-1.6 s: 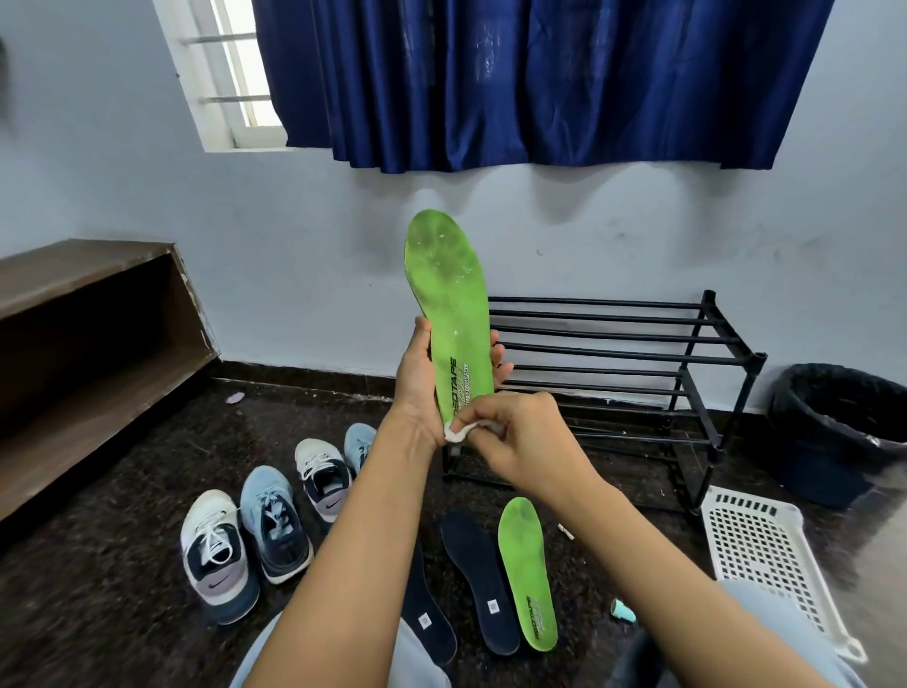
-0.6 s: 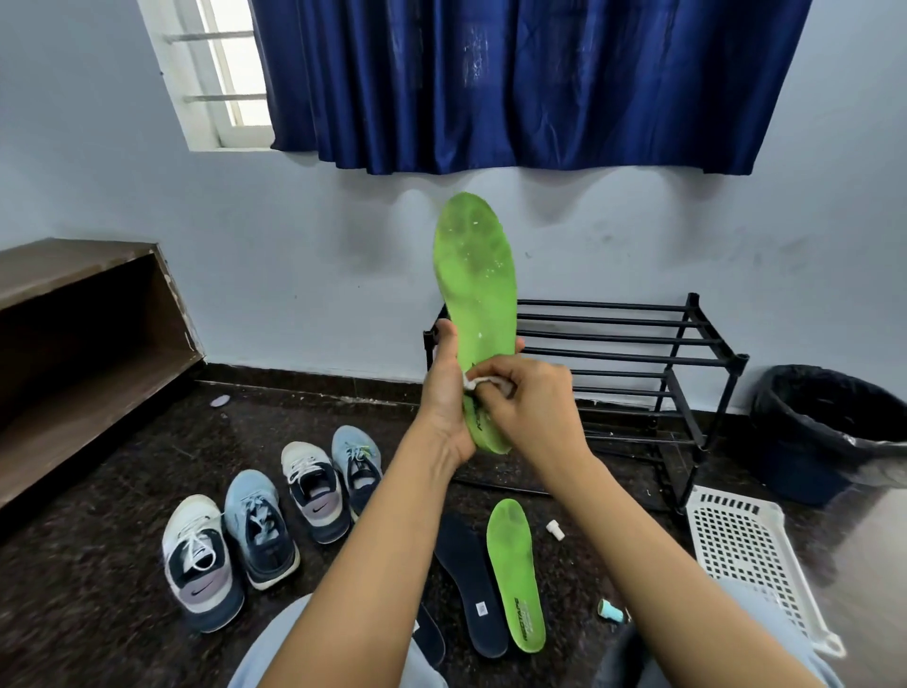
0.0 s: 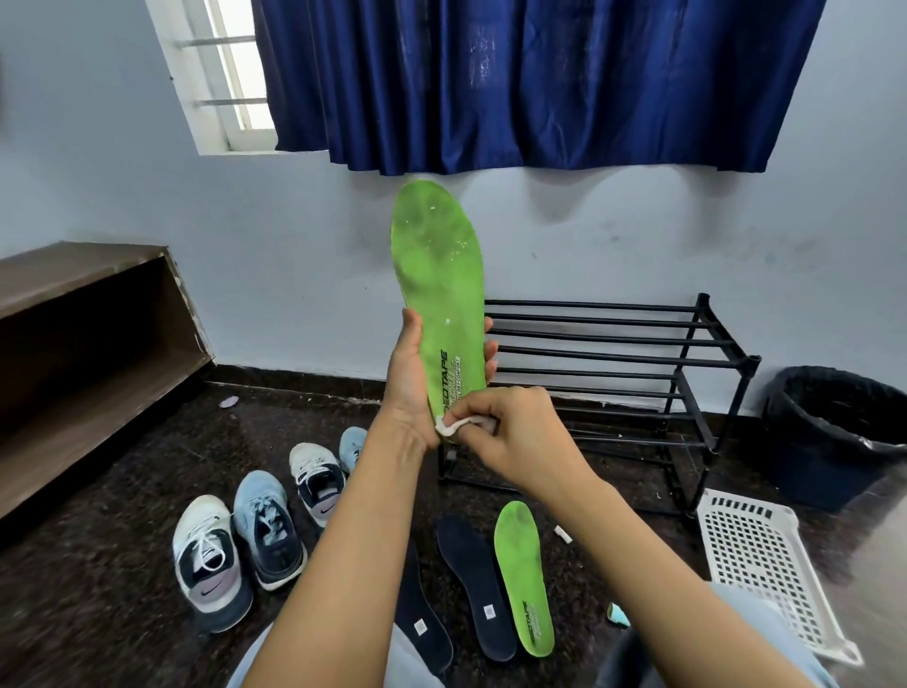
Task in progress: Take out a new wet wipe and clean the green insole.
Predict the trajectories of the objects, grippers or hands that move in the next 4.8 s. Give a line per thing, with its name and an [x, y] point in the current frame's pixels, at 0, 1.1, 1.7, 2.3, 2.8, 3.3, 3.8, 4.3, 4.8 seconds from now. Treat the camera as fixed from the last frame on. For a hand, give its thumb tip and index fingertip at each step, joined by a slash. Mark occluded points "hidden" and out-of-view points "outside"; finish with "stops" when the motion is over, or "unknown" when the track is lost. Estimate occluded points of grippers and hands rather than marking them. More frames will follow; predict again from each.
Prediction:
green insole: [448, 306] [458, 308] [468, 316] [485, 305] [512, 317] [470, 311] [503, 317] [475, 307] [518, 325]
white wet wipe: [453, 426] [490, 412] [499, 422] [504, 423] [513, 382] [495, 427] [511, 377] [487, 418] [510, 361]
left hand: [415, 304]/[492, 325] [428, 316]/[503, 327] [434, 321]/[514, 337] [449, 317]/[526, 334] [484, 322]/[562, 351] [437, 314]/[517, 324] [477, 325]/[546, 349] [439, 314]/[514, 335] [484, 337]/[550, 361]
right hand: [455, 427]/[442, 420] [500, 407]/[478, 402] [502, 428]/[484, 420] [509, 427]/[488, 421] [520, 390]/[500, 378] [518, 427]/[481, 425] [533, 386]/[509, 381] [489, 421]/[475, 414] [517, 362]/[500, 351]

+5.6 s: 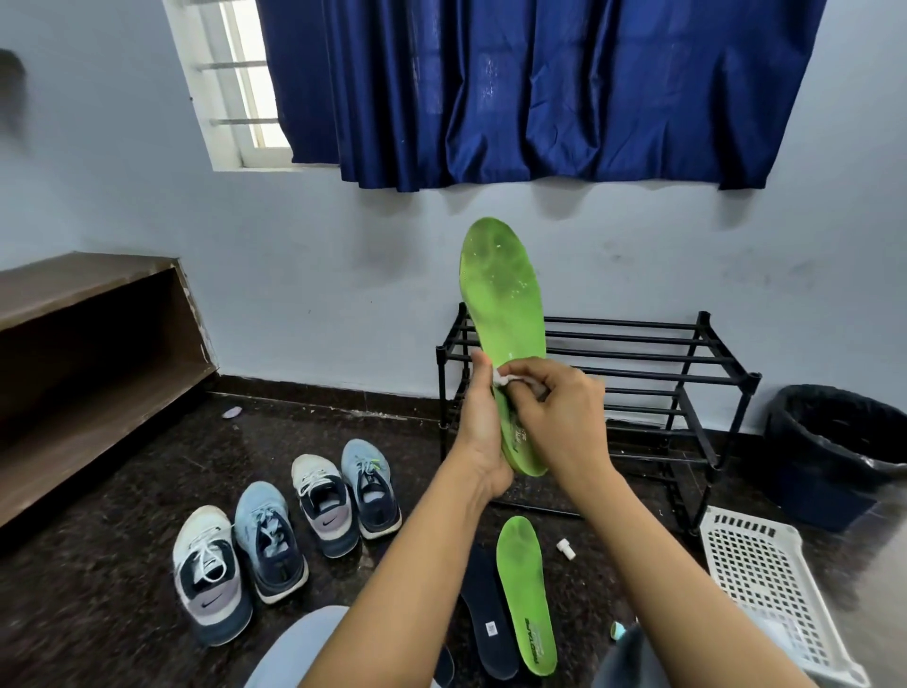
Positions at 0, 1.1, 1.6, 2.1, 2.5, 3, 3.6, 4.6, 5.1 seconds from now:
green insole: [512, 343] [491, 330] [498, 323] [491, 325] [466, 318] [517, 334] [468, 322] [471, 330] [481, 337]
white wet wipe: [505, 379] [490, 410] [496, 420] [487, 413] [491, 443] [511, 377] [488, 441] [483, 430] [507, 425]
left hand: [480, 352]/[545, 378] [462, 336]/[527, 360] [466, 334]/[538, 362] [458, 332]/[534, 357] [435, 325]/[515, 339] [481, 342]/[548, 357] [434, 332]/[510, 346] [445, 334]/[515, 353] [455, 340]/[530, 373]
right hand: [513, 381]/[497, 369] [507, 414]/[484, 404] [513, 425]/[487, 414] [502, 418]/[480, 407] [516, 444]/[481, 441] [534, 382]/[515, 381] [499, 448]/[477, 439] [495, 434]/[473, 426] [524, 424]/[499, 419]

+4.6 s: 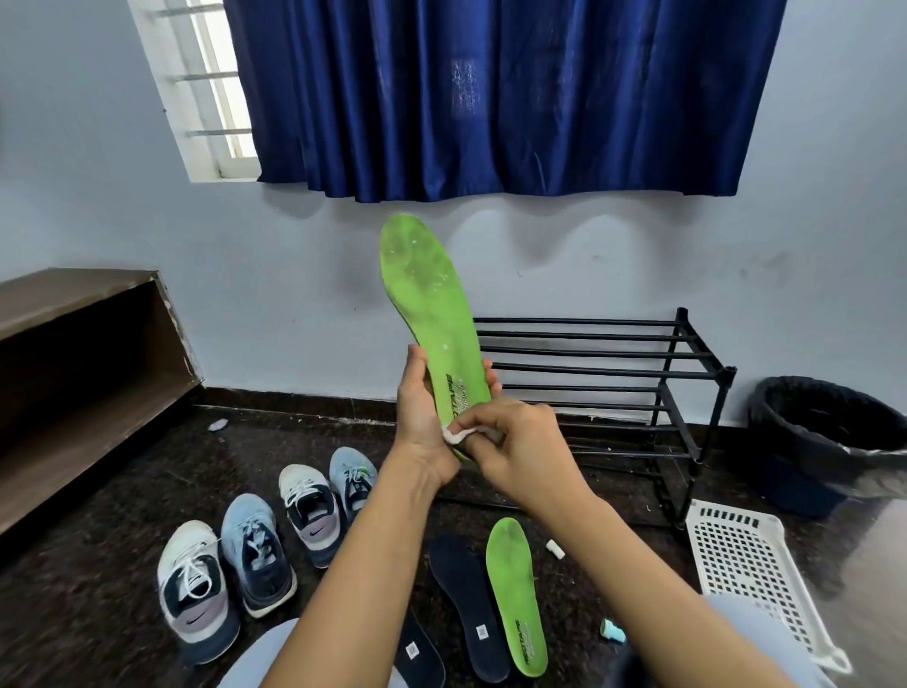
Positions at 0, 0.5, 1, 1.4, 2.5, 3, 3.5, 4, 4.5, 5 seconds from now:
green insole: [444, 335] [452, 341] [469, 351] [458, 365] [502, 416] [487, 412] [530, 441] [491, 413] [505, 439] [509, 424]
white wet wipe: [456, 434] [481, 428] [488, 391] [475, 399] [486, 392] [486, 445] [523, 387] [497, 448] [504, 426] [508, 430]
left hand: [418, 339]/[488, 356] [426, 345]/[503, 376] [443, 358]/[518, 376] [447, 327]/[498, 357] [435, 350]/[545, 371] [418, 347]/[524, 376] [474, 368]/[566, 389] [419, 353]/[520, 373] [445, 364]/[542, 390] [439, 364]/[543, 382]
right hand: [469, 438]/[447, 431] [498, 426]/[473, 422] [500, 394]/[482, 386] [496, 404]/[473, 391] [503, 398]/[483, 389] [496, 449]/[476, 441] [538, 398]/[521, 385] [507, 447]/[488, 441] [518, 427]/[497, 419] [525, 433]/[506, 430]

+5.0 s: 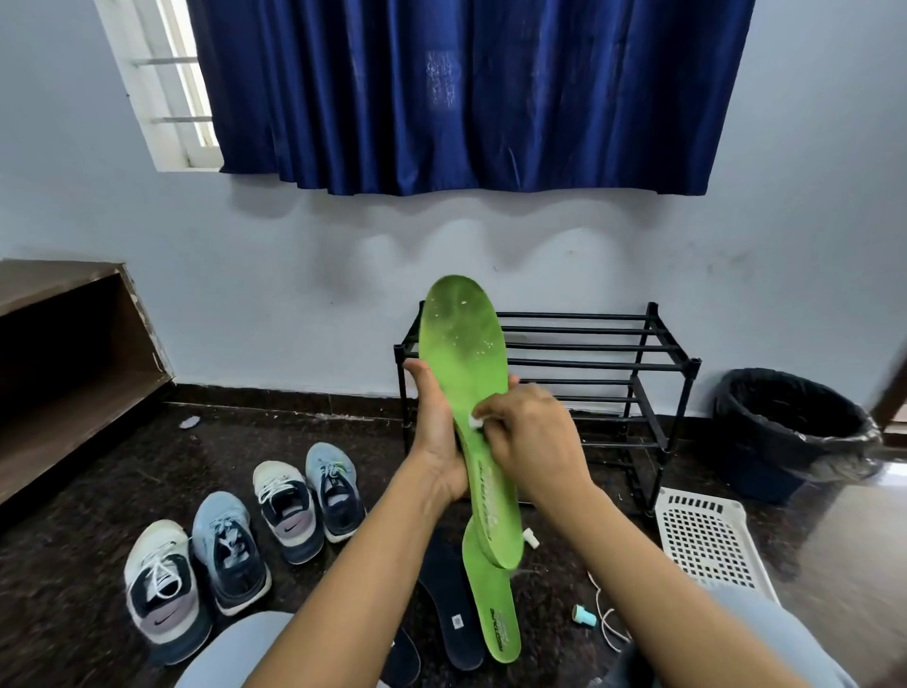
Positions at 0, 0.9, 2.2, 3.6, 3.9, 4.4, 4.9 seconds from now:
green insole: [478, 414] [480, 417] [443, 419] [471, 434] [487, 447] [474, 447] [467, 448]
white wet wipe: [476, 420] [479, 405] [431, 404] [462, 398] [487, 374] [473, 399] [465, 403]
left hand: [408, 355]/[511, 372] [411, 349]/[510, 364] [439, 351]/[470, 383] [430, 351]/[496, 409] [459, 360]/[531, 407] [447, 360]/[519, 416] [441, 358]/[515, 420]
right hand: [492, 422]/[475, 420] [492, 410]/[473, 403] [438, 411]/[422, 401] [466, 404]/[449, 391] [490, 378]/[479, 369] [475, 399]/[464, 391] [471, 408]/[457, 398]

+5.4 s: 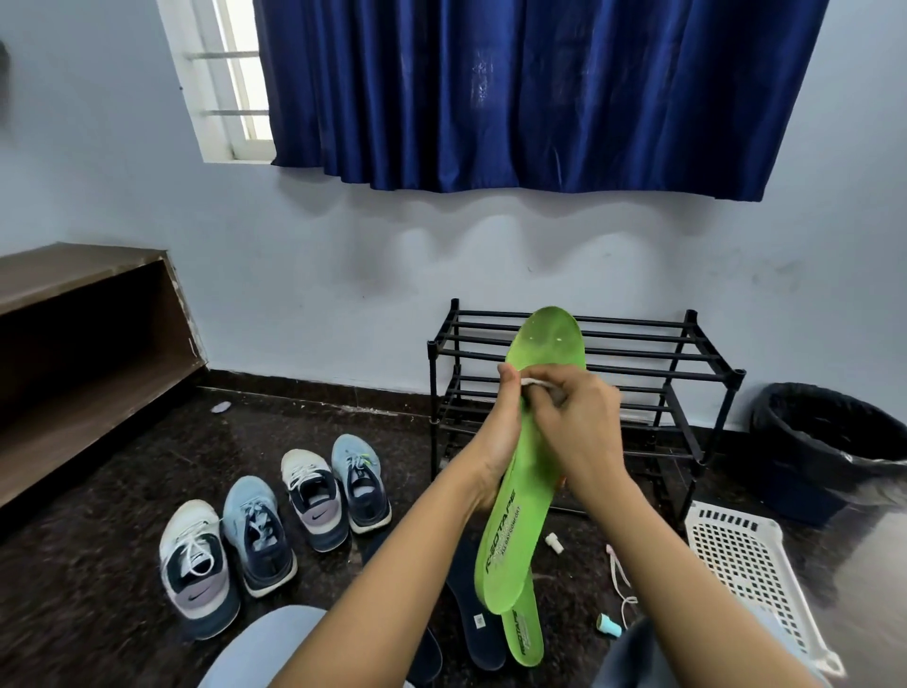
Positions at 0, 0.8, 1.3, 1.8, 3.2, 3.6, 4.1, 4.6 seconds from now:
green insole: [534, 454] [524, 449] [524, 446] [519, 444] [528, 441] [508, 432] [515, 433] [521, 440]
white wet wipe: [531, 382] [520, 389] [531, 401] [535, 413] [534, 389] [503, 406] [500, 399] [510, 390]
left hand: [506, 359]/[582, 403] [494, 355]/[565, 409] [497, 354]/[563, 404] [489, 352]/[561, 404] [483, 360]/[560, 394] [472, 346]/[551, 386] [468, 357]/[533, 390] [517, 366]/[540, 394]
right hand: [530, 382]/[519, 374] [530, 391]/[517, 381] [541, 400]/[526, 396] [551, 412]/[529, 413] [545, 394]/[530, 384] [512, 409]/[496, 399] [510, 407]/[494, 394] [509, 392]/[499, 382]

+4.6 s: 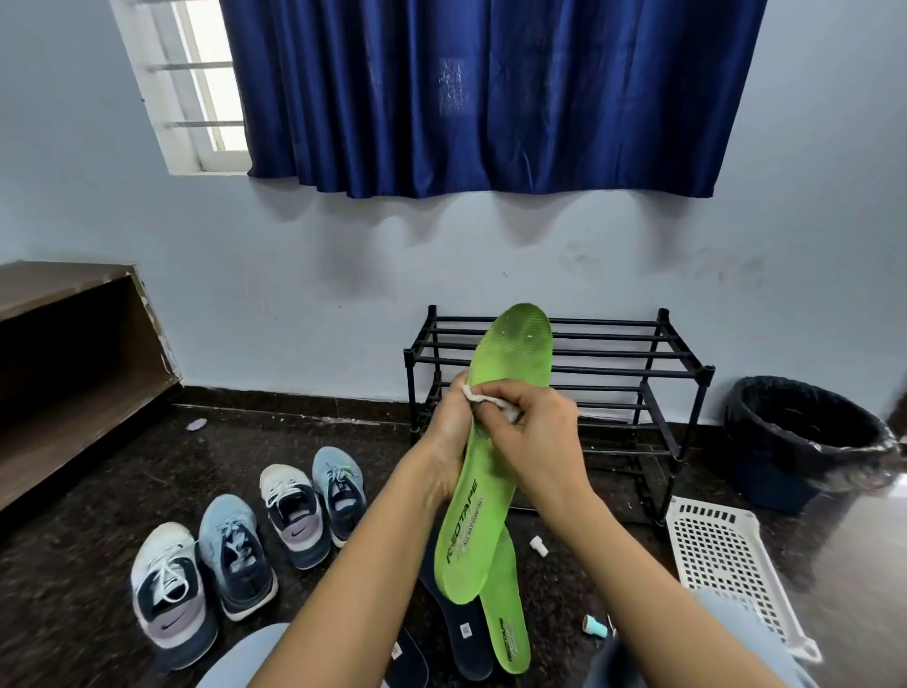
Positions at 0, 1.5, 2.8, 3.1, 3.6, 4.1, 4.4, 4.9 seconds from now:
green insole: [492, 447] [507, 468] [499, 467] [478, 463] [479, 464] [487, 471] [489, 474] [497, 473]
white wet wipe: [479, 397] [505, 378] [514, 380] [487, 409] [492, 408] [502, 409] [513, 396] [530, 384]
left hand: [487, 372]/[509, 399] [489, 383]/[542, 422] [491, 379]/[533, 422] [469, 373]/[513, 419] [470, 373]/[517, 421] [477, 378]/[525, 425] [476, 379]/[528, 422] [487, 385]/[533, 429]
right hand: [478, 399]/[468, 390] [501, 380]/[489, 371] [519, 381]/[507, 374] [497, 411]/[484, 404] [504, 409]/[487, 405] [515, 411]/[497, 409] [518, 396]/[507, 393] [520, 382]/[518, 380]

